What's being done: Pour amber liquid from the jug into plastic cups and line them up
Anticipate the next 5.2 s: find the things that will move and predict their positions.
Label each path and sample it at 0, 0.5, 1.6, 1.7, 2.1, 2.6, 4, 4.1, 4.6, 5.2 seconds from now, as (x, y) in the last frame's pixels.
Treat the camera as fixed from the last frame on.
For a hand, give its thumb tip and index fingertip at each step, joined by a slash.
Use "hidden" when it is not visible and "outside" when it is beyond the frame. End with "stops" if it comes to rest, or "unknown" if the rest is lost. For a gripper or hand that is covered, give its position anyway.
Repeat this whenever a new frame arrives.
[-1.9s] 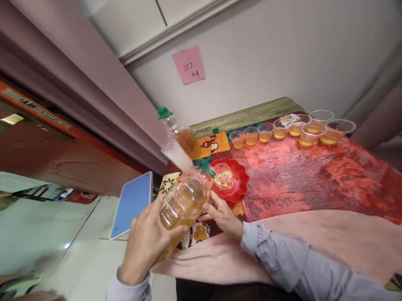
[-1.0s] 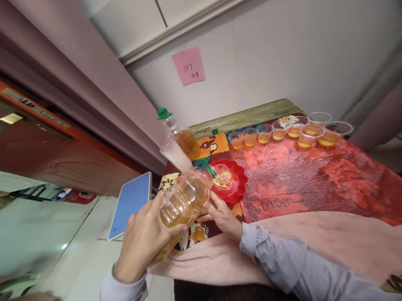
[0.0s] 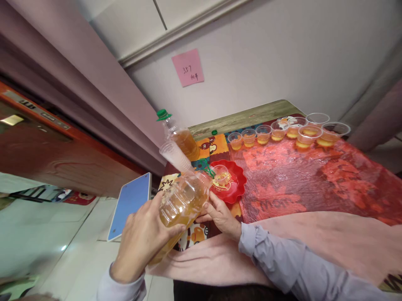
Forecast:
open plastic jug with green handle: (180, 206) (180, 206) (181, 206) (180, 206) (180, 207) (160, 202) (163, 201) (162, 201) (158, 203) (158, 202)
clear plastic cup: (220, 176) (220, 176) (220, 176) (220, 176) (220, 176) (220, 176) (218, 176) (218, 175) (252, 148) (287, 138)
left hand: (178, 220)/(167, 194) (178, 221)/(167, 197) (179, 222)/(166, 196) (179, 222)/(166, 196) (180, 223)/(166, 195) (172, 214)/(150, 202) (181, 212)/(152, 206) stops
right hand: (201, 204)/(196, 192) (201, 204)/(196, 193) (201, 204)/(197, 193) (201, 204)/(197, 193) (201, 205)/(197, 193) (203, 216)/(200, 222) (216, 181)/(220, 167) (215, 182)/(218, 168) (246, 149)/(256, 141) (280, 138)/(292, 130)

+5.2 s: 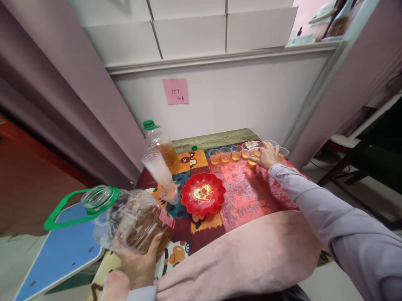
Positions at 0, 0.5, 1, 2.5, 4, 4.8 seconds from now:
open plastic jug with green handle: (132, 221) (134, 222) (140, 222) (141, 221) (155, 237) (161, 231)
clear plastic cup: (170, 191) (170, 191) (170, 191) (204, 190) stops
left hand: (161, 230)/(121, 228) (161, 230)/(120, 228) (162, 234)/(124, 231) (163, 235)/(122, 231) (164, 255)/(142, 219) (158, 250)/(150, 216)
right hand: (249, 157)/(257, 151) (248, 156)/(256, 153) (193, 179)/(190, 178) (207, 193)/(205, 192) (173, 243)/(172, 218) (179, 232)/(175, 220)

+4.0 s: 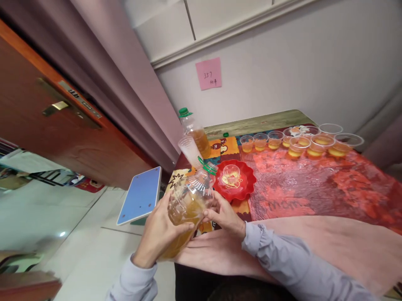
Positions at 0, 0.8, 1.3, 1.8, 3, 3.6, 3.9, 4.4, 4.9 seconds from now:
open plastic jug with green handle: (187, 205) (192, 201) (193, 199) (193, 198) (196, 196) stops
left hand: (194, 220)/(178, 190) (189, 215)/(183, 188) (191, 213)/(186, 180) unknown
right hand: (201, 213)/(201, 193) (205, 206)/(203, 196) (208, 203)/(204, 195) (208, 201)/(204, 194) stops

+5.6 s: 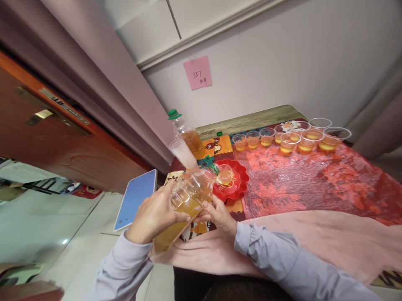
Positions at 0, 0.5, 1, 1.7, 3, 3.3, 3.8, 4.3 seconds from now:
open plastic jug with green handle: (187, 199) (162, 201) (167, 202) (163, 200) (161, 202) (168, 202) stops
clear plastic cup: (224, 176) (224, 176) (224, 176) (223, 174) (270, 146) stops
clear plastic cup: hidden (194, 179) (194, 179) (194, 179) (194, 179) (194, 179) (193, 177) (224, 174)
left hand: (187, 214)/(180, 180) (174, 210)/(152, 198) (181, 213)/(155, 205) (181, 210)/(156, 201) (182, 212)/(161, 201) (183, 214)/(158, 204) stops
right hand: (201, 202)/(198, 195) (199, 214)/(197, 216) (191, 213)/(194, 210) (219, 180)/(223, 166) (265, 145)/(274, 136) (240, 148)/(243, 141) (195, 180)/(197, 181) (229, 176)/(228, 177)

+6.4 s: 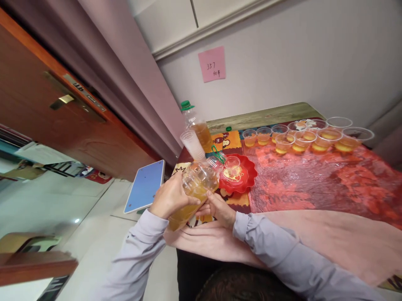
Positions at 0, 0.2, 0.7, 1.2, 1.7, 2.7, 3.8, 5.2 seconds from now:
open plastic jug with green handle: (193, 188) (195, 184) (193, 183) (195, 180) (195, 179) (175, 175) stops
left hand: (197, 199)/(189, 177) (198, 195)/(188, 177) (200, 188)/(186, 178) (203, 187)/(188, 175) (202, 188)/(187, 174) (182, 181)/(167, 176) (189, 189)/(169, 182) (189, 188)/(168, 181)
right hand: (206, 191)/(195, 198) (207, 188)/(196, 191) (209, 186)/(197, 188) (211, 186)/(197, 187) (210, 187)/(197, 188) (205, 191)/(202, 186) (257, 173)/(253, 163) (225, 168)/(230, 154)

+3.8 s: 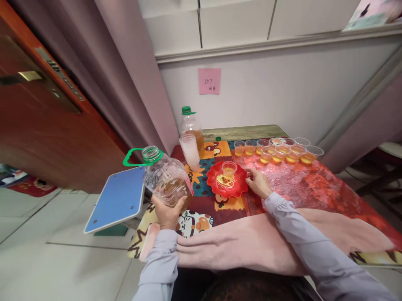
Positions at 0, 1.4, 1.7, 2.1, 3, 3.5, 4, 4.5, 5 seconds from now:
clear plastic cup: (229, 171) (226, 171) (226, 170) (227, 170) (252, 153) (253, 152) (241, 158) (241, 158) hidden
right hand: (249, 179)/(244, 171) (221, 174)/(225, 161) (220, 174)/(225, 160) (224, 176)/(225, 161) (248, 153)/(254, 142) (249, 152)/(254, 142) (244, 181)/(244, 181) (242, 170)/(245, 169) (192, 144)/(188, 142)

